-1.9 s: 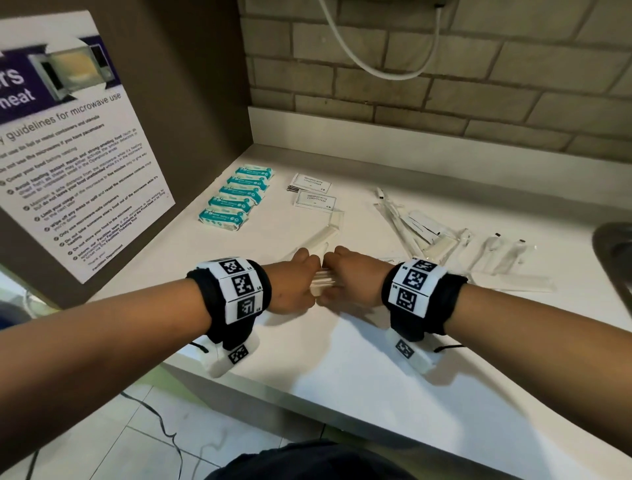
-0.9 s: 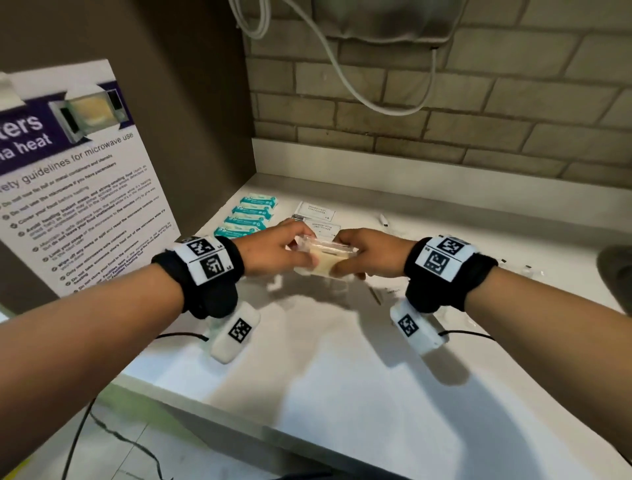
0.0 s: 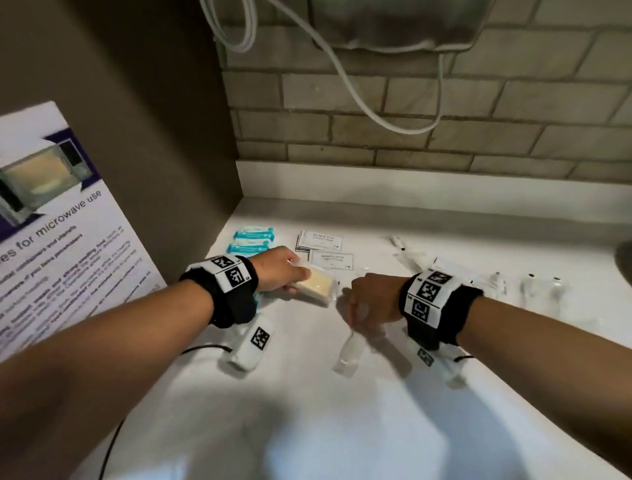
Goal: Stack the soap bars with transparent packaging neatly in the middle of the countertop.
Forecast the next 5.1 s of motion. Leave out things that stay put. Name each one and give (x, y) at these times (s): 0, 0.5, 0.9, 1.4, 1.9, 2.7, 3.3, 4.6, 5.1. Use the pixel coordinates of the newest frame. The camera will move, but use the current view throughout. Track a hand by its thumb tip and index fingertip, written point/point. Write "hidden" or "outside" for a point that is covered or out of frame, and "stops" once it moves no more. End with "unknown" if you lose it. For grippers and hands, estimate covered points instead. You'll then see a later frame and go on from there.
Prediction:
stack of clear-wrapped soap bars: (314, 284) (318, 292) (313, 292) (313, 292) (313, 292) (313, 292) (313, 292) (311, 272) (308, 258)
white paper packet with black border: (332, 260) (332, 260) (326, 260) (327, 233) (322, 241) (320, 243) (319, 236) stops
left hand: (312, 272)/(308, 268) (311, 281)/(299, 288) (310, 236)/(310, 226) (304, 254)/(310, 240) (310, 255)/(317, 225) (305, 256)/(311, 241) (304, 248)/(313, 232) (300, 287)/(301, 273) (292, 273)/(294, 263)
right hand: (370, 320)/(362, 325) (352, 262)/(347, 255) (339, 273)/(350, 247) (344, 238)/(347, 231) (334, 242)/(340, 246) (326, 255)/(329, 242) (324, 251)/(328, 236) (323, 292)/(325, 277) (318, 278)/(319, 263)

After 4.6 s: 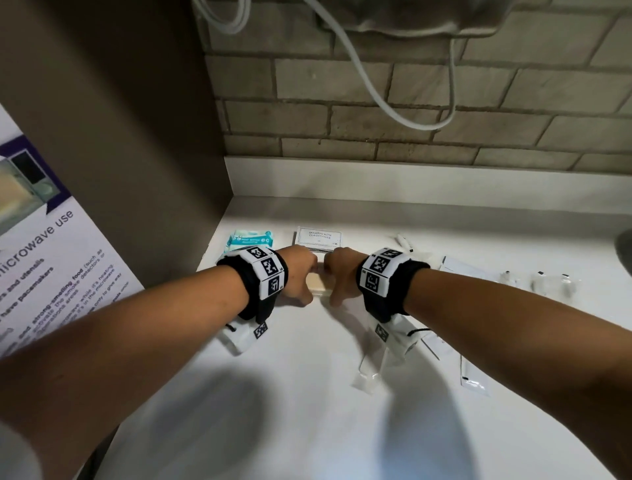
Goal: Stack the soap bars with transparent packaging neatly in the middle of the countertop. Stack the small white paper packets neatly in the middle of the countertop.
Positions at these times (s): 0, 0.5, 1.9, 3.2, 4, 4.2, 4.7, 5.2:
stack of clear-wrapped soap bars: (318, 282) (314, 268) (300, 266) stops
small white sachet: (436, 343) (436, 343) (436, 338) (416, 234) (419, 237) (424, 240) (407, 238) (394, 258)
small white sachet: hidden hidden (455, 267) (462, 244) (425, 233) (429, 237) (412, 237) (397, 250)
small white sachet: hidden hidden hidden (481, 281) (456, 264) (448, 262) (448, 231) (433, 233)
left hand: (307, 299)/(305, 282) (296, 283)/(296, 271) (449, 340)/(437, 320) (419, 246)/(411, 229) (423, 231)/(419, 222) (429, 235)/(425, 231) (404, 232)/(408, 230) (394, 252)/(398, 245)
right hand: (331, 303)/(333, 286) (325, 287)/(323, 269) (463, 271)/(468, 271) (467, 241)/(468, 240) (464, 288)/(449, 263) (453, 282)/(449, 264) (448, 249)/(439, 229) (405, 248)/(422, 241)

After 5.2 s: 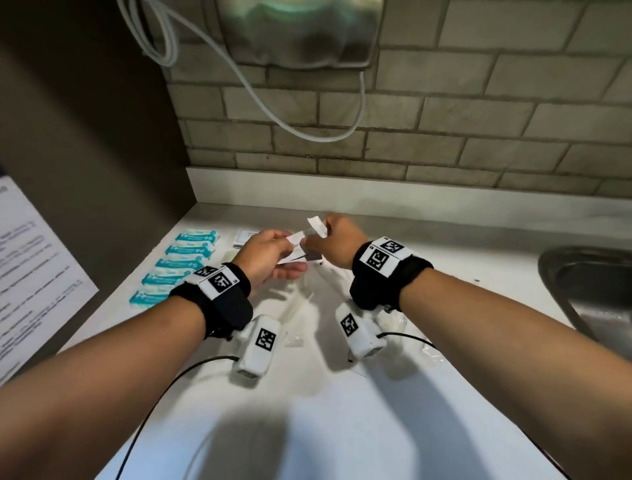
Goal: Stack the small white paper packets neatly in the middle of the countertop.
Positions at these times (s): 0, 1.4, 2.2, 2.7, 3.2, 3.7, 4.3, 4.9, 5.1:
small white sachet: (293, 250) (313, 260) (305, 265) (297, 268) (258, 271) (279, 275) (330, 265) (363, 268) (366, 269)
small white sachet: (318, 227) (316, 254) hidden hidden hidden hidden hidden hidden hidden
small white sachet: hidden (348, 357) (307, 259) (302, 262) (274, 231) (284, 268) (332, 263) (363, 266) (365, 267)
left hand: (289, 244)/(296, 239) (300, 257)/(314, 245) (290, 257)/(308, 249) (295, 240)/(309, 251) (238, 265)/(259, 257) (268, 271)/(285, 257) (314, 257)/(327, 250) (353, 260)/(362, 252) (355, 260)/(365, 252)
right hand: (299, 241)/(316, 236) (349, 348)/(336, 340) (345, 287)/(343, 275) (306, 277)/(297, 239) (267, 227)/(264, 196) (277, 271)/(289, 256) (397, 299)/(398, 297) (369, 344)/(367, 339) (400, 306)/(397, 297)

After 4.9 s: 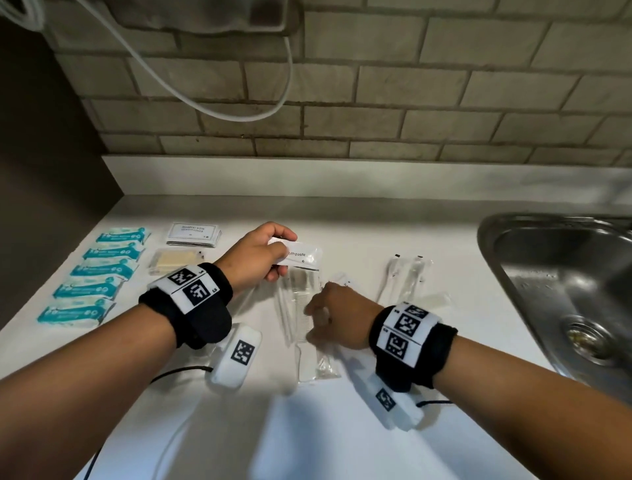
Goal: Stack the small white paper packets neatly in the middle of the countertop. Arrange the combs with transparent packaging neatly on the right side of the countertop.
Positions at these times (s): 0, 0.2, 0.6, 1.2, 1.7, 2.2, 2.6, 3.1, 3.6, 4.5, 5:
small white sachet: (299, 257) (304, 258) (301, 263) (234, 253) (148, 277) (156, 301) (154, 299) (154, 298) hidden hidden (166, 300)
small white sachet: (343, 282) (342, 277) (342, 267) (243, 241) (140, 273) (147, 297) (146, 296) (148, 295) hidden hidden (166, 297)
bunch of clear-wrapped toothbrushes: (293, 270) (293, 270) (293, 270) (293, 270) (293, 270) (293, 270) (293, 270) (293, 270) (290, 278) (303, 245) (364, 238)
clear-wrapped white comb: (305, 327) (303, 331) (303, 331) (303, 331) (303, 331) (303, 331) (303, 331) (303, 331) (303, 331) (303, 331) (320, 280)
left hand: (288, 250)/(298, 240) (292, 249)/(302, 240) (285, 252)/(299, 244) (231, 233)/(243, 233) (136, 272)/(157, 262) (156, 313)/(164, 285) (157, 312)/(165, 282) (152, 312)/(160, 285) (236, 280)/(216, 283) (272, 271)/(249, 257) (330, 310)/(309, 298)
right hand: (313, 334)/(312, 328) (345, 290)/(343, 280) (353, 284)/(350, 279) (236, 246)/(247, 231) (163, 287)/(168, 265) (163, 314)/(173, 299) (168, 315)/(172, 304) (167, 312)/(175, 290) (260, 279)/(280, 272) (288, 238)/(296, 242) (354, 226)/(361, 225)

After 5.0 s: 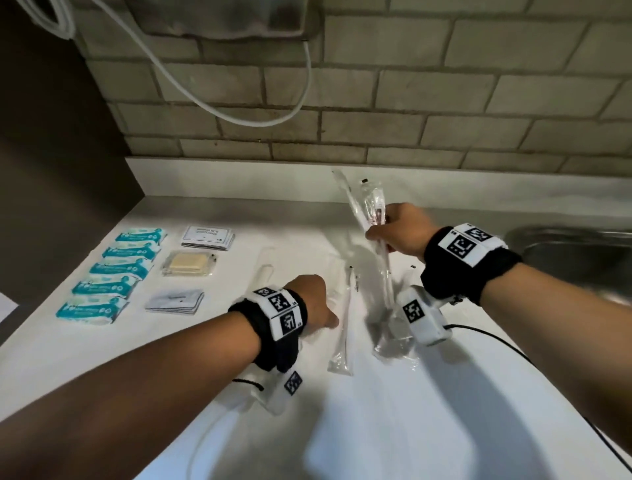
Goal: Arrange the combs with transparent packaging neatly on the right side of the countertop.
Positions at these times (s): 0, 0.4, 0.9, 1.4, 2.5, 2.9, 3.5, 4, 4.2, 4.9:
bunch of clear-wrapped toothbrushes: (378, 247) (380, 257) (386, 266) (375, 262) (473, 245) (442, 268) (373, 274) (380, 261) (388, 262) (419, 277)
clear-wrapped toothbrush: (343, 325) (343, 325) (343, 325) (343, 325) (343, 325) (343, 325) (343, 325) (343, 325) (343, 325) (383, 301)
clear-wrapped toothbrush: hidden hidden hidden hidden (443, 305) (363, 260) (316, 269) (343, 276) (354, 282) (372, 298)
clear-wrapped white comb: (328, 292) (336, 281) (319, 270) hidden (291, 272) stops
left hand: (340, 321)/(319, 307) (347, 298)/(324, 283) (313, 298)/(294, 273) (334, 271)/(305, 247) (417, 326)/(403, 312) (354, 274)/(340, 270) (322, 289)/(293, 274) (330, 276)/(336, 284) (338, 283)/(339, 289) (394, 305)/(382, 281)
right hand: (368, 235)/(375, 234) (371, 254)/(380, 251) (375, 260)/(388, 256) (365, 260)/(373, 256) (463, 246)/(465, 238) (437, 278)/(433, 277) (366, 291)/(395, 272) (374, 262)/(386, 268) (384, 269)/(396, 277) (410, 268)/(436, 263)

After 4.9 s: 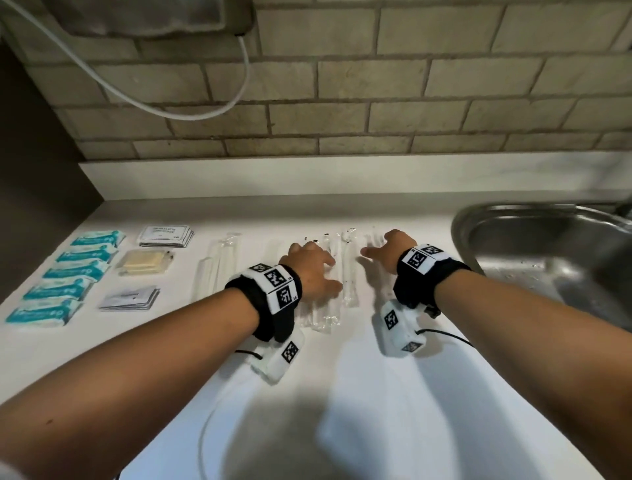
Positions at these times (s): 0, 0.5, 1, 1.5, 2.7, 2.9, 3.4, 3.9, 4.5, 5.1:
bunch of clear-wrapped toothbrushes: (373, 259) (361, 249) (356, 252) stops
clear-wrapped toothbrush: (331, 282) (331, 286) (327, 249) stops
clear-wrapped toothbrush: (311, 277) (307, 258) (284, 256) (260, 254) (260, 254) (260, 254) (260, 254) (260, 254) hidden hidden
clear-wrapped white comb: (205, 277) (205, 277) (202, 285) (198, 294) (174, 251) stops
clear-wrapped white comb: (226, 263) (226, 263) (203, 262) (182, 260) (162, 244) stops
clear-wrapped white comb: hidden (273, 256) (263, 281) (259, 252) (255, 267) (261, 266) (244, 285) (236, 279) (258, 278) (251, 285)
left hand: (342, 285)/(333, 264) (342, 300)/(336, 293) (241, 270)/(244, 264) (197, 309)/(197, 297) (241, 322)/(244, 293) (244, 318)/(239, 291) (248, 289)/(247, 275) (241, 287)/(237, 274) (244, 305)/(247, 277) (242, 301)/(244, 292)
right hand: (360, 249)/(387, 244) (344, 285)/(347, 272) (260, 292)/(263, 271) (211, 299)/(218, 292) (266, 276)/(268, 267) (264, 286)/(274, 273) (254, 278)/(264, 270) (234, 307)/(248, 294) (269, 282)/(272, 260) (250, 265)/(265, 267)

